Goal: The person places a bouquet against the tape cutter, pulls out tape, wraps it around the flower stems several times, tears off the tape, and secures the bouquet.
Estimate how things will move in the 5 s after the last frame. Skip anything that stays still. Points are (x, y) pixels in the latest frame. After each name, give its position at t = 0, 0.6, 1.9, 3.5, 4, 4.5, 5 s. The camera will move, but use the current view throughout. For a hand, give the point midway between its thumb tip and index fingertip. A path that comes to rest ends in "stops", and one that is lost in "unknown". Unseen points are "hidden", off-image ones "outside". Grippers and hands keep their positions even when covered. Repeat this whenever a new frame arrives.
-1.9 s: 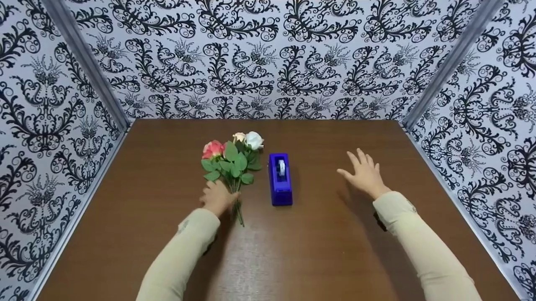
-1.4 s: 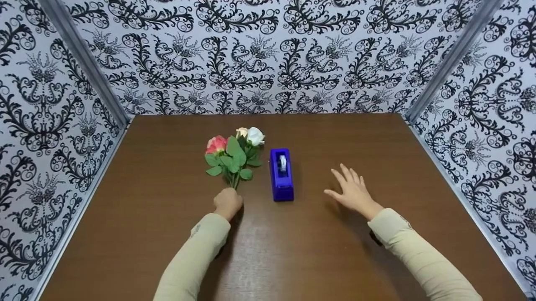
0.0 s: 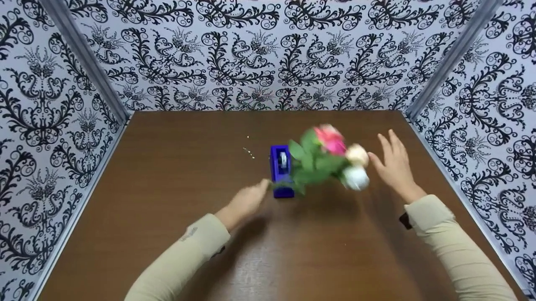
bouquet of artificial roses: (318, 166) (332, 202) (318, 206) (331, 201) (328, 195) (333, 197) (337, 197)
left hand: (265, 193) (281, 218) (283, 184) (281, 215) (280, 216) (286, 229) (291, 236)
right hand: (375, 147) (370, 153) (291, 184) (293, 226) stops

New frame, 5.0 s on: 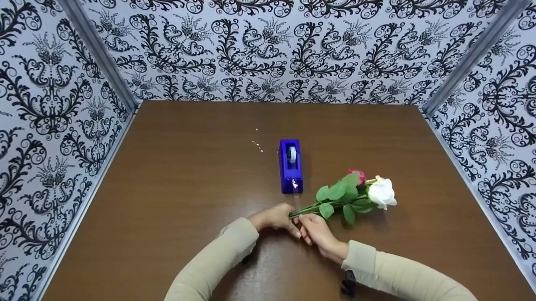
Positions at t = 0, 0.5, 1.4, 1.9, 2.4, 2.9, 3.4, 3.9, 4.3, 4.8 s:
bouquet of artificial roses: (348, 195) (350, 196) (349, 187) (355, 184) (348, 180) (348, 175) (346, 176) (344, 168) (348, 172) (353, 175)
left hand: (299, 233) (303, 223) (305, 219) (307, 218) (305, 216) (302, 215) (297, 214) (301, 210) (299, 209) (297, 206)
right hand: (299, 223) (301, 225) (308, 215) (313, 204) (315, 199) (310, 200) (307, 199) (309, 195) (309, 200) (307, 193)

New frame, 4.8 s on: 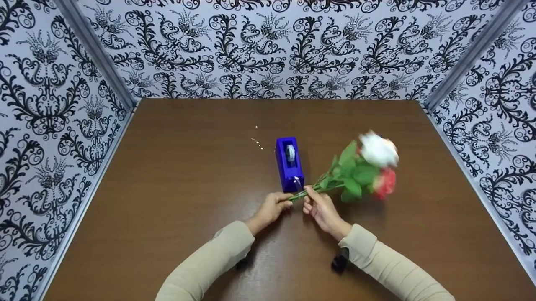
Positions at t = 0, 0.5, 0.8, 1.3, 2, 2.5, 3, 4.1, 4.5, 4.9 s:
bouquet of artificial roses: (353, 172) (354, 171) (347, 168) (342, 161) (343, 163) (346, 168) (350, 170) (353, 164) (352, 172) (354, 169)
left hand: (297, 203) (298, 201) (294, 200) (297, 200) (293, 195) (292, 193) (292, 191) (291, 185) stops

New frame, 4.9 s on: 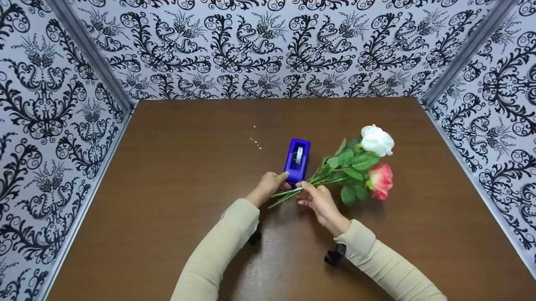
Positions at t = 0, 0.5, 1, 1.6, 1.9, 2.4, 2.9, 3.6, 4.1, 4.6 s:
left hand: (291, 182) (297, 184) (304, 201) (301, 204) (302, 200) (301, 195) (300, 194) (298, 191) (297, 184) (301, 183)
right hand: (301, 187) (307, 190) (311, 193) (315, 191) (316, 189) (314, 183) (314, 184) (307, 186) stops

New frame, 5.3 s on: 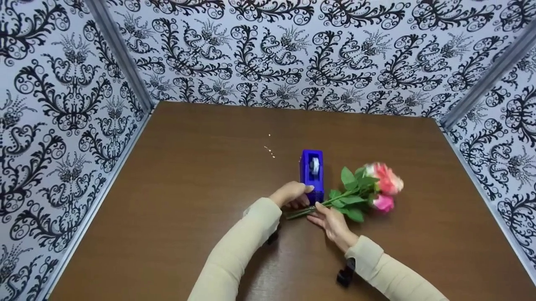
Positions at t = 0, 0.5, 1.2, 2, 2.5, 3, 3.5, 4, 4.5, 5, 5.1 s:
bouquet of artificial roses: (358, 191) (358, 189) (360, 193) (383, 185) (384, 185) (376, 173) (375, 177) (369, 167) (377, 171) (367, 160) (367, 160)
left hand: (312, 198) (316, 197) (315, 196) (314, 220) (312, 218) (316, 225) (309, 219) (321, 218) stops
right hand: (315, 205) (316, 206) (315, 209) (327, 203) (321, 203) (320, 208) (319, 207) (321, 204) stops

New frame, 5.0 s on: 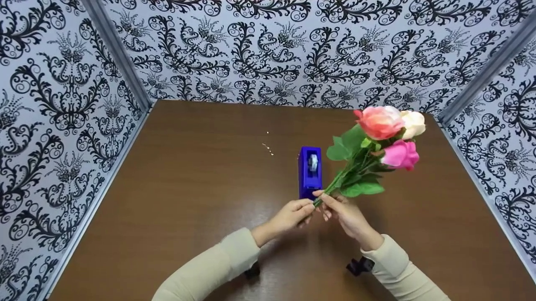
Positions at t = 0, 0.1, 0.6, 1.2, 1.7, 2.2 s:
bouquet of artificial roses: (365, 156) (365, 157) (364, 161) (336, 151) (266, 130) (253, 158)
left hand: (318, 212) (318, 213) (321, 218) (317, 206) (269, 182) (256, 202)
right hand: (320, 196) (319, 196) (321, 202) (317, 204) (341, 199) (344, 199)

